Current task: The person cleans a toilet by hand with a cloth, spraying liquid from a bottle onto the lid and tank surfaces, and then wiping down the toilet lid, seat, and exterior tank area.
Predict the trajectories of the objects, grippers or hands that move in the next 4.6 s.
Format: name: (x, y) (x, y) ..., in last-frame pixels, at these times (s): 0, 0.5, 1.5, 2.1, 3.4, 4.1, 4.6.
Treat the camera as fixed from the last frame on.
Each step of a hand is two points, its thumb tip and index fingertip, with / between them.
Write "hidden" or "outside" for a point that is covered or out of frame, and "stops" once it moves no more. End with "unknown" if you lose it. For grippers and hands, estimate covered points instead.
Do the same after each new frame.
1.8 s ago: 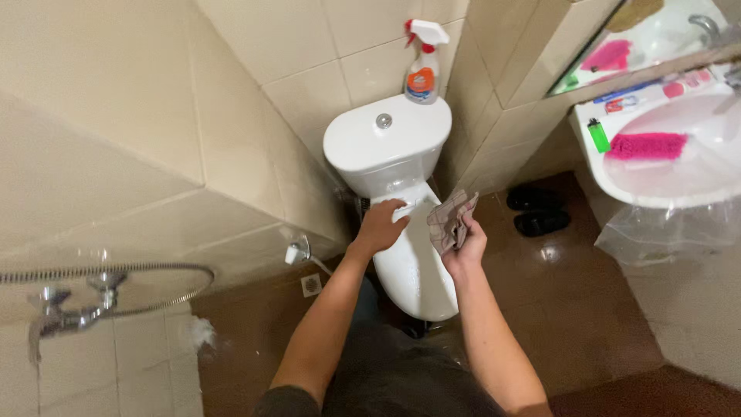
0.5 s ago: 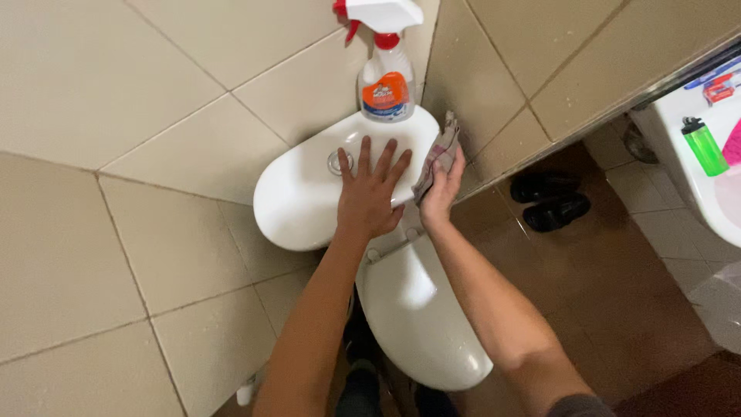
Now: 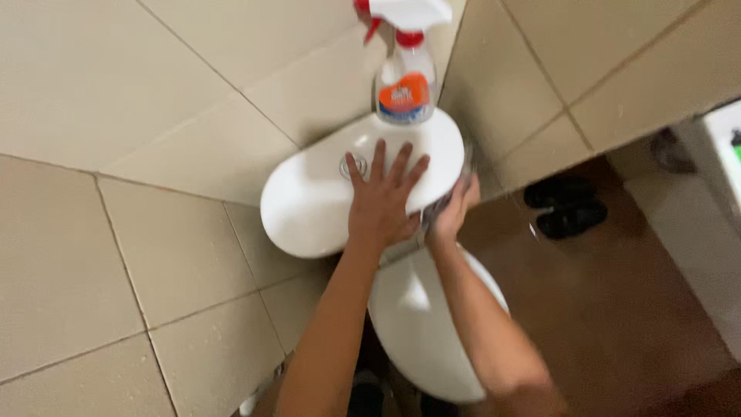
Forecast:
grey and pink checked cloth: (446, 197) (449, 192) hidden hidden (352, 243) (323, 239) (315, 226)
left hand: (417, 217)/(425, 157) (419, 216)/(425, 155) (433, 209)/(423, 146) (431, 206)/(422, 145) (370, 254)/(322, 248) (293, 240)/(295, 224) (292, 219)/(295, 208)
right hand: (460, 189)/(464, 176) (465, 188)/(457, 161) (442, 187)/(421, 171) (473, 186)/(443, 171) (389, 223)/(376, 226) (331, 205)/(326, 171) (331, 203)/(329, 171)

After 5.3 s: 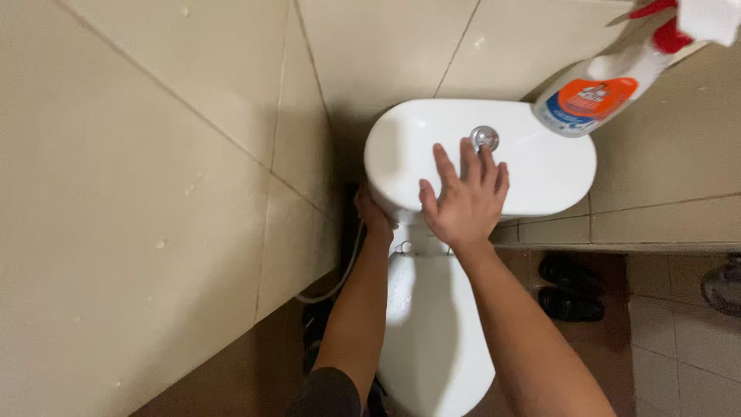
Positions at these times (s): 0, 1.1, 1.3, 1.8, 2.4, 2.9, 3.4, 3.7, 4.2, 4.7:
grey and pink checked cloth: hidden (403, 219) (406, 230) (445, 332) (457, 324) (428, 276) (464, 298) (463, 374) (481, 329) (477, 357)
left hand: (363, 180)/(366, 175) (380, 199)/(396, 189) (378, 211)/(392, 200) (418, 302)/(433, 302) (414, 315)/(405, 284) (408, 313)/(398, 285) (414, 326)/(412, 301) (416, 339)/(433, 320) (412, 348)/(430, 333) (413, 350)/(431, 326)
right hand: (426, 182)/(439, 147) (425, 191)/(439, 153) (439, 215)/(446, 184) (462, 338)/(463, 328) (441, 341)/(453, 308) (418, 304)/(426, 269) (430, 306)/(446, 276) (444, 358)/(472, 355) (460, 318)/(485, 308) (488, 351)/(505, 346)

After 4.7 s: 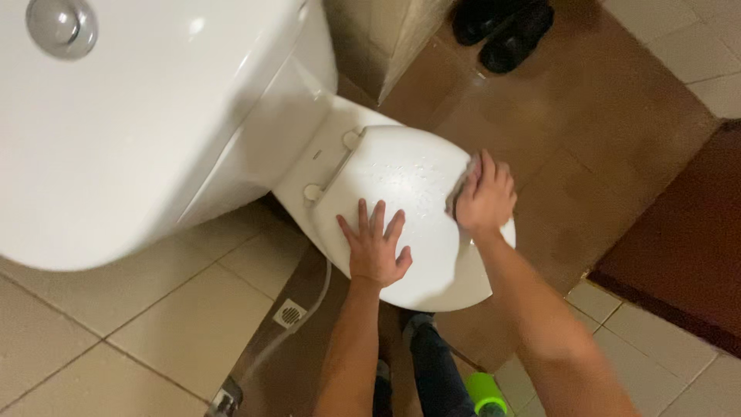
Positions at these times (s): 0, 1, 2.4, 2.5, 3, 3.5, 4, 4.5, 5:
grey and pink checked cloth: (467, 191) (456, 175) (343, 237) (331, 217) (360, 222) (397, 194) (343, 209) (380, 148) (340, 237)
left hand: (404, 248)/(397, 212) (403, 253)/(397, 217) (323, 292)/(313, 266) (322, 287)/(311, 261) (361, 261)/(360, 230) (406, 214)/(413, 183) (361, 226)/(347, 194) (395, 155)/(390, 125) (357, 251)/(344, 226)
right hand: (470, 175)/(484, 153) (457, 163)/(464, 144) (326, 266)/(315, 235) (318, 251)/(306, 212) (370, 243)/(376, 203) (405, 245)/(423, 211) (404, 247)/(424, 214) (406, 249)/(423, 215) (409, 247)/(429, 213)

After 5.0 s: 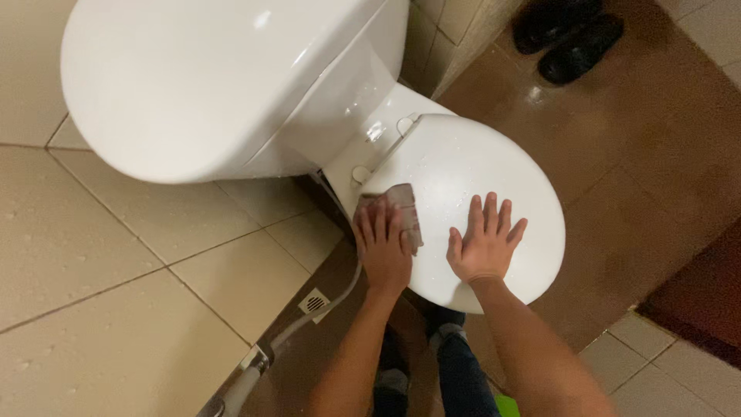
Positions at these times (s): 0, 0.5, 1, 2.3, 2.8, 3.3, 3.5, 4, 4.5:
grey and pink checked cloth: (389, 217) (445, 142) (420, 212) (440, 260) (538, 281) (495, 253) (537, 234) (437, 133) (455, 139)
left hand: (404, 232)/(394, 206) (465, 159)/(470, 125) (441, 229)/(438, 200) (421, 261)/(406, 225) (434, 227)/(431, 191) (434, 222)/(433, 187) (435, 222)/(434, 188) stops
right hand: (456, 233)/(480, 201) (448, 232)/(472, 198) (451, 233)/(474, 199) (419, 273)/(434, 244) (509, 277)/(544, 255) (462, 265)/(479, 230) (508, 238)/(537, 209) (419, 171)/(419, 131) (443, 147)/(457, 113)

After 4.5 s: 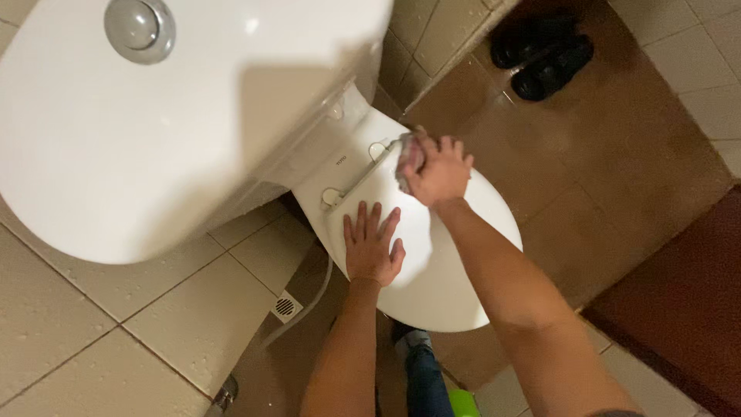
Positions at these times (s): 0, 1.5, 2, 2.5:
grey and pink checked cloth: (416, 159) (477, 317) (505, 315) (543, 344)
left hand: (397, 242)/(396, 209) (387, 329)/(380, 300) (421, 352)/(429, 315) (462, 412)/(475, 378)
right hand: (403, 167)/(419, 133) (446, 350)/(462, 302) (498, 312)/(532, 298) (500, 351)/(585, 322)

